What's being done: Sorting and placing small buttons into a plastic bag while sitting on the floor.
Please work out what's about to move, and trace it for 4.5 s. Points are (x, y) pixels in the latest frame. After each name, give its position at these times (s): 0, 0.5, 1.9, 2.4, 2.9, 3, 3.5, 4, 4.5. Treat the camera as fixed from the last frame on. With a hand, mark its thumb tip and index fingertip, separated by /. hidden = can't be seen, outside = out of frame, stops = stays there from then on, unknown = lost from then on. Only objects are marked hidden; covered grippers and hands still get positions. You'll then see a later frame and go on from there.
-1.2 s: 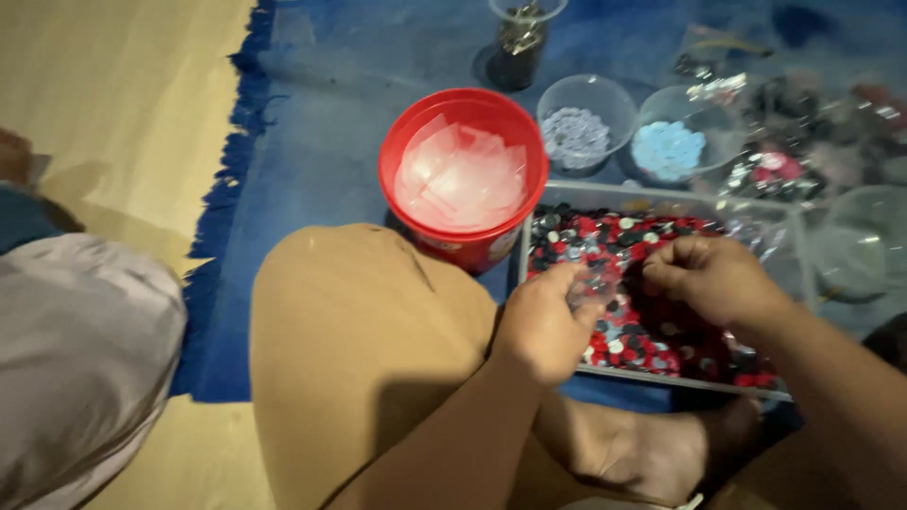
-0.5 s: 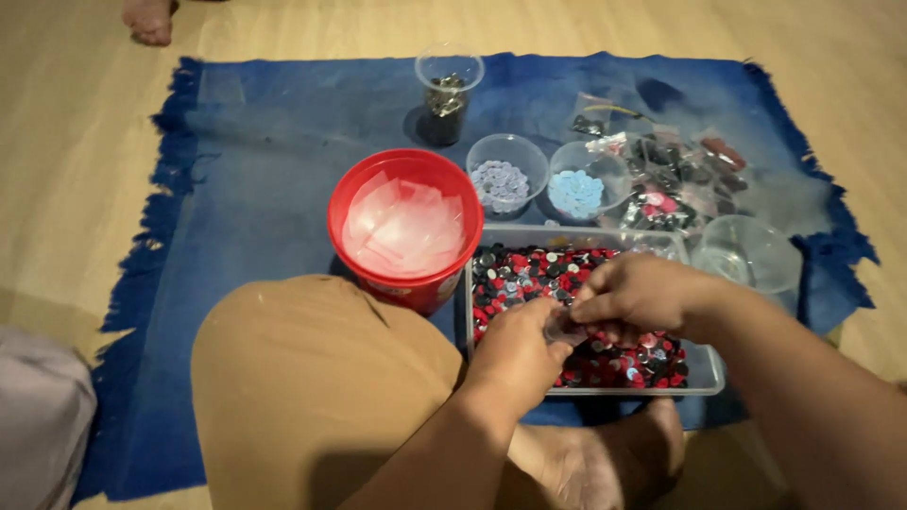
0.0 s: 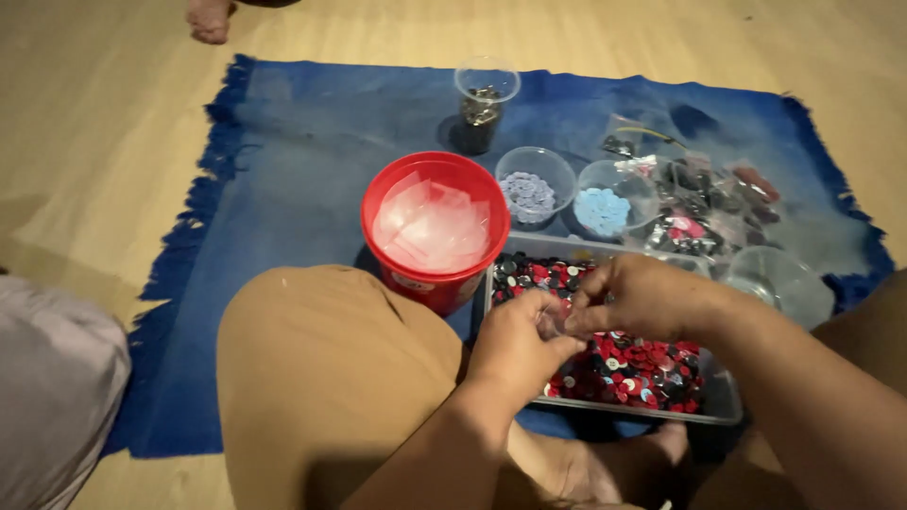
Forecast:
small clear plastic bag: (554, 324) (549, 311) (558, 343) (559, 344) (549, 334) (553, 338) (561, 340) (553, 333) (560, 337)
left hand: (574, 349)/(564, 321) (550, 312)/(542, 289) (562, 356)/(552, 298) (578, 372)/(558, 291) (559, 349)/(557, 319) (563, 354)/(560, 322) (558, 355)/(564, 320) (538, 339)/(553, 317) (558, 354)/(553, 303)
right hand: (573, 324)/(581, 334) (640, 312)/(628, 306) (577, 338)/(569, 334) (582, 351)/(584, 346) (664, 299)/(657, 297) (652, 303)/(643, 291) (622, 306)/(623, 310) (633, 294)/(627, 293) (624, 301)/(620, 307)

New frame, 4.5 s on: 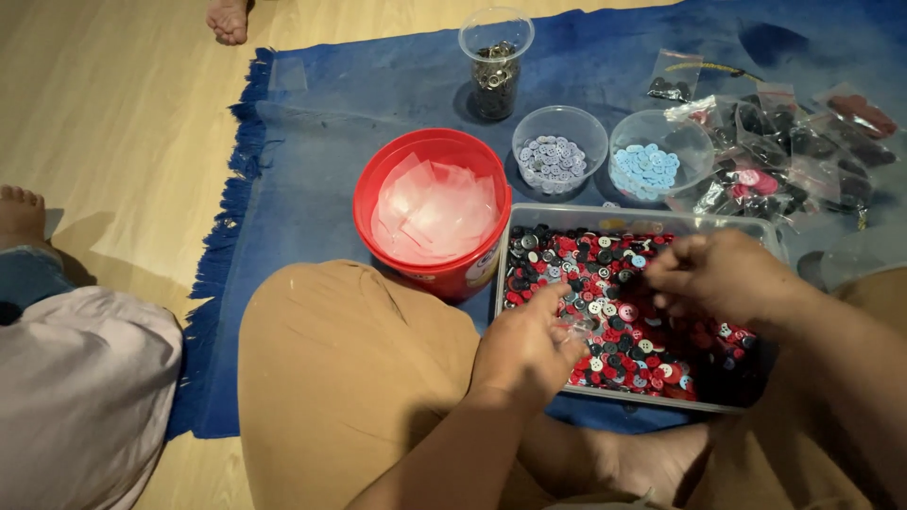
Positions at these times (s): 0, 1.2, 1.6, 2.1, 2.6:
left hand: (568, 349)/(565, 290) (574, 363)/(573, 287) (583, 364)/(585, 333) (575, 359)/(584, 332) (574, 357)/(578, 326)
right hand: (655, 281)/(652, 287) (587, 362)/(578, 364) (607, 310)/(592, 312) (631, 313)/(618, 307) (653, 294)/(637, 285)

